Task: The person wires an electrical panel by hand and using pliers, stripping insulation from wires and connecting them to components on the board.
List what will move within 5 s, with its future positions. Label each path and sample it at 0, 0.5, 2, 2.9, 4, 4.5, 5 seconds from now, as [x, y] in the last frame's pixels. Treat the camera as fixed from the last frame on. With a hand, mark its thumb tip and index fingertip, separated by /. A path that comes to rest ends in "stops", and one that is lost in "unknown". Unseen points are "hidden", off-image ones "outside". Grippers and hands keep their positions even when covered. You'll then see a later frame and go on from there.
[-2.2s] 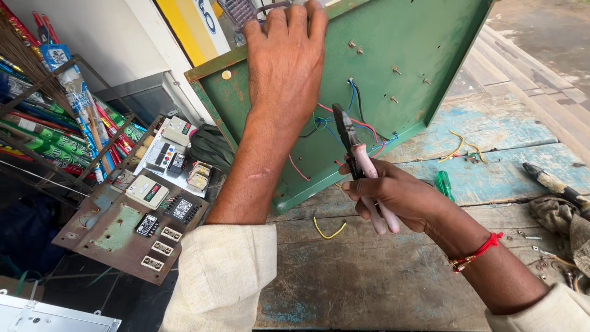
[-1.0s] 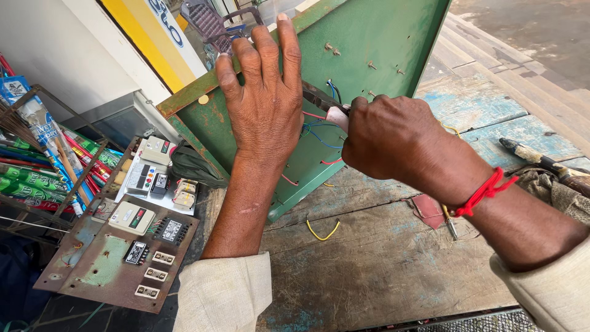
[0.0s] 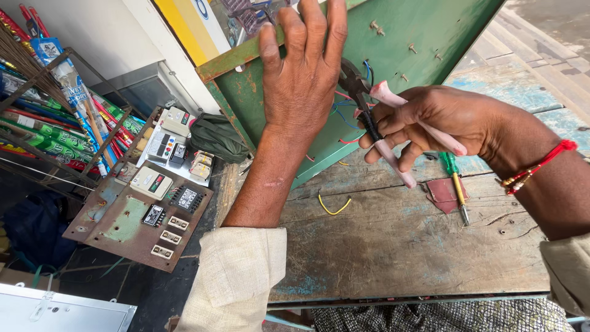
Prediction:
pink-handled pliers: [380, 111] [382, 110] [382, 121] [381, 118] [380, 100] [378, 123] [401, 126]
right hand: [385, 117]/[365, 128] [382, 108]/[373, 109] [378, 126]/[353, 133] [378, 130]/[359, 131] [390, 127]/[408, 95] [382, 137]/[362, 135] [382, 155]/[372, 141]

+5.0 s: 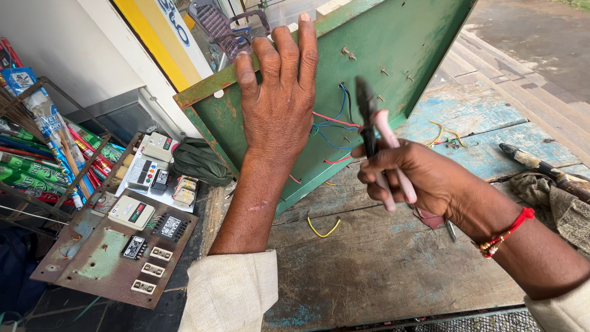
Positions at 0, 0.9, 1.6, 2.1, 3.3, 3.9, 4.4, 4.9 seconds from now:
pink-handled pliers: [378, 138] [357, 127] [354, 139] [356, 130] [355, 128] [356, 140] [357, 129] [354, 132]
right hand: [362, 166]/[352, 154] [365, 150]/[388, 142] [368, 150]/[336, 165] [353, 157]/[366, 147] [358, 142]/[385, 136] [356, 160]/[354, 162] [368, 157]/[381, 135] [363, 157]/[383, 142]

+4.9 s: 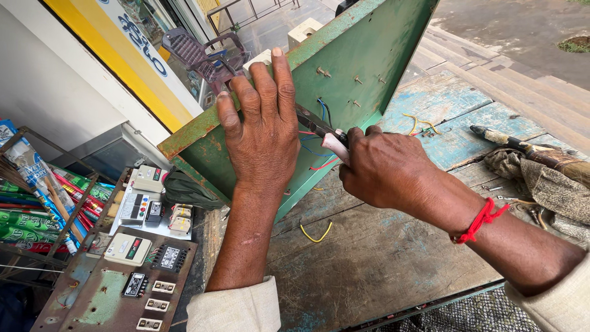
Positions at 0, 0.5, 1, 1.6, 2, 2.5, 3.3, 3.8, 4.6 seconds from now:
green metal electrical panel: [304, 103] [304, 103] [304, 100] [305, 100] [307, 100] [302, 102] [302, 100] [305, 99] [305, 90]
pink-handled pliers: [336, 142] [337, 144] [336, 139] [332, 136] [326, 137] [323, 139] [330, 137] [330, 123] [334, 87]
left hand: [277, 100]/[270, 58] [273, 102]/[263, 67] [272, 104]/[261, 66] [271, 103]/[260, 61] [275, 103]/[265, 64] [275, 105]/[264, 64] [274, 104]/[265, 66] [274, 102]/[268, 66] [271, 104]/[264, 73]
right hand: [347, 165]/[365, 148] [352, 179]/[355, 150] [359, 174]/[342, 167] [336, 171]/[340, 150] [339, 171]/[344, 159] [327, 173]/[336, 152] [337, 171]/[339, 169] [344, 158]/[331, 165] [337, 158]/[321, 165]

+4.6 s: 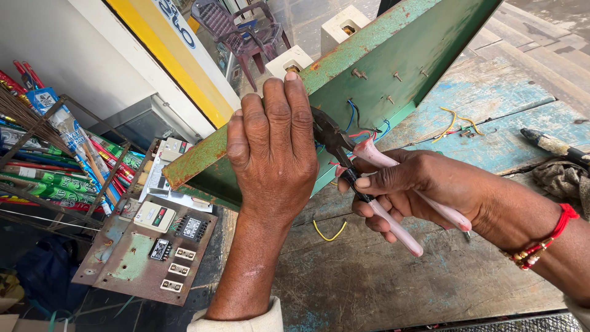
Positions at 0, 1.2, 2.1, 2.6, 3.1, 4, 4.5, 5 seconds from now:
green metal electrical panel: [332, 101] [344, 119] [389, 121] [357, 167] [345, 194] [339, 199] [342, 196] [344, 205]
pink-handled pliers: [369, 171] [496, 172] [480, 183] stops
green-handled screwdriver: [466, 234] [466, 234] [522, 140] hidden hidden [492, 163] stops
left hand: [290, 114]/[284, 80] [324, 114]/[290, 112] [279, 177]/[277, 158] [285, 228]/[282, 208] [290, 264]/[292, 253] [320, 291]/[316, 282] [306, 266]/[302, 258] [339, 267]/[295, 224]
right hand: [362, 182]/[343, 185] [489, 178]/[512, 173] [494, 166]/[519, 159] [509, 165]/[513, 155] [546, 160]/[536, 163] [344, 260]/[368, 252] [348, 266]/[368, 260] [349, 278]/[373, 231]

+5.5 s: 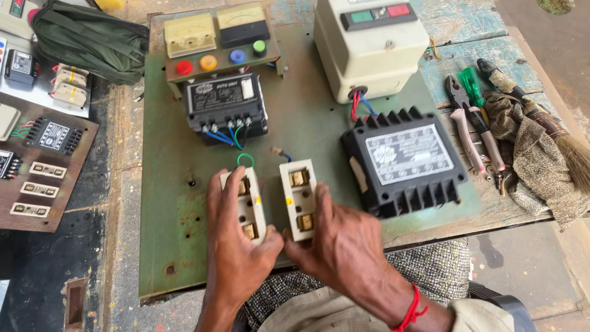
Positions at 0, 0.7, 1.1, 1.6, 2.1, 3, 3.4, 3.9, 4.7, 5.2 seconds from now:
left hand: [269, 229]/[238, 169] [262, 183]/[253, 152] [269, 153]/[270, 152] [272, 176]/[272, 175] [252, 188]/[248, 185] [239, 196]/[243, 193] [234, 187]/[240, 191] [231, 197]/[239, 181] [235, 197]/[246, 177] [234, 193]/[245, 193]
right hand: [288, 239]/[323, 184] [350, 204]/[363, 168] [360, 181]/[373, 145] [367, 193]/[379, 157] [376, 200]/[388, 164] [378, 199]/[391, 166] [308, 192]/[299, 169] [258, 190]/[254, 184] [257, 177]/[257, 177] [256, 179]/[263, 194]

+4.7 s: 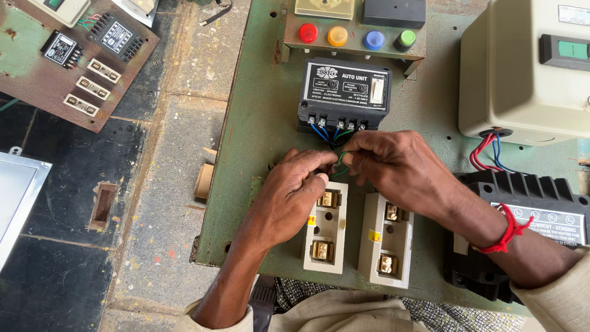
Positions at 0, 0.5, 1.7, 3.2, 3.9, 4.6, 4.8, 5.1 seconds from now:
left hand: [322, 176]/[335, 156] [322, 172]/[327, 173] [321, 172]/[320, 180] [270, 162]/[272, 157] [266, 159]/[258, 145] [269, 155]/[260, 151] [273, 152]/[265, 158] [268, 150]/[265, 152]
right hand: [351, 160]/[346, 159] [349, 162]/[344, 179] [348, 174]/[355, 169] [361, 164]/[353, 163] [275, 170]/[275, 159] [281, 166]/[281, 156] [283, 166]/[283, 157] [285, 166]/[284, 159]

